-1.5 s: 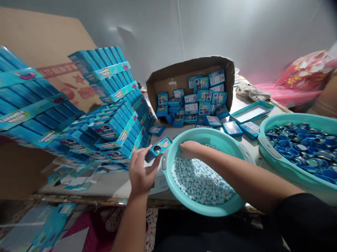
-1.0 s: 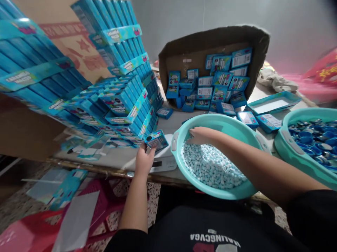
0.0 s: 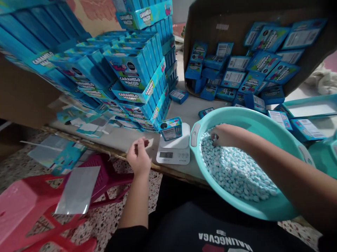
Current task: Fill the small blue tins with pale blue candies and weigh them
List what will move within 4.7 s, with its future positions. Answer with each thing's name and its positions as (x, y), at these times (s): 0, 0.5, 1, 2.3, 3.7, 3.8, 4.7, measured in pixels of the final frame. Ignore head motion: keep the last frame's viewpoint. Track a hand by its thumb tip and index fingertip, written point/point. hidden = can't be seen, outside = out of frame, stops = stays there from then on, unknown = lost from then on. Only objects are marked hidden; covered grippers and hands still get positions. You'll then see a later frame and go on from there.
small blue candy tin: (171, 129) (174, 127) (196, 122) (190, 127) (168, 129) stops
left hand: (140, 139)/(144, 138) (175, 135)/(157, 117) (195, 140)/(213, 138) (188, 141)/(204, 134) (154, 136)/(152, 133) (149, 133)/(150, 134) (147, 131)/(151, 135)

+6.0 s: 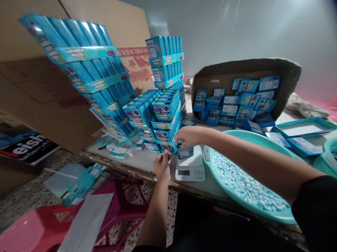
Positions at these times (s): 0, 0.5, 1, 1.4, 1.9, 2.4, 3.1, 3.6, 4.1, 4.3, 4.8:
left hand: (168, 150)/(170, 154) (164, 150)/(166, 153) (164, 151)/(166, 153) (179, 155)/(177, 154) (172, 152)/(172, 151) (171, 152)/(172, 151) stops
right hand: (183, 145)/(176, 145) (220, 154)/(217, 148) (225, 165)/(221, 160) (226, 164)/(222, 162) (217, 146)/(218, 149) (178, 140)/(179, 141) (187, 142)/(186, 143) (239, 156)/(239, 154) (237, 145)/(237, 145) (219, 137)/(216, 136) (187, 142)/(186, 146)

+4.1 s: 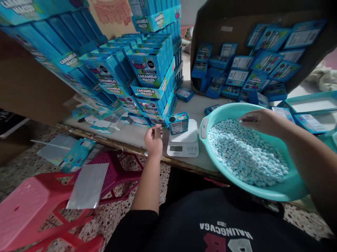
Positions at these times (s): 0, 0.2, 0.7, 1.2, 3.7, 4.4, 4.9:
left hand: (158, 124)/(161, 126) (158, 124)/(161, 126) (159, 125)/(163, 126) (185, 124)/(180, 113) (163, 67)/(148, 50) unknown
right hand: (240, 121)/(239, 121) (222, 110)/(218, 110) (180, 116)/(179, 121) (257, 144)/(248, 141) (292, 147)/(278, 146) (333, 158)/(332, 151) outside

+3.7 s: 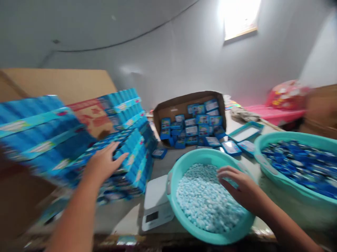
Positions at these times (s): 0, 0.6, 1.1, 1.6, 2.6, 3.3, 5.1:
handful of blue round caps: hidden hidden (286, 153) (228, 205) (220, 192) stops
right hand: (221, 180)/(217, 181) (277, 170)/(275, 164) (277, 154)/(280, 155) (224, 182)/(222, 186) (210, 184)/(210, 191) (209, 182)/(208, 188) (209, 183)/(213, 189)

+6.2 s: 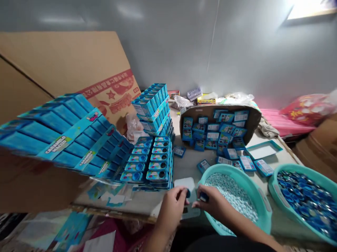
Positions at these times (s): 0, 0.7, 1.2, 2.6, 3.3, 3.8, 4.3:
handful of blue round caps: (203, 197) (223, 204) (209, 180) (217, 182) (210, 185) (211, 186) (228, 193)
left hand: (187, 189)/(190, 190) (169, 141)/(165, 138) (191, 162)/(192, 159) (169, 155)/(170, 151) (190, 169)/(189, 160) (175, 162)/(177, 162) (168, 166)/(169, 160)
right hand: (193, 204)/(199, 201) (209, 196)/(216, 207) (199, 173)/(200, 183) (220, 171)/(216, 184) (212, 172)/(207, 186) (212, 172)/(205, 185) (231, 179)/(222, 191)

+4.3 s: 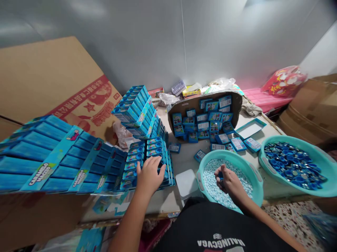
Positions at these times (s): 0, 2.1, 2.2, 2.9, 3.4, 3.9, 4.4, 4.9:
handful of blue round caps: (221, 176) hidden hidden (264, 188) (237, 187) (196, 191) (187, 193) (206, 179)
left hand: (163, 165)/(164, 159) (199, 199)/(199, 198) (179, 186)/(183, 183) (164, 172)/(163, 166) (177, 171)/(174, 167) (195, 194)/(201, 184) (191, 196)/(194, 194) (158, 178)/(158, 176)

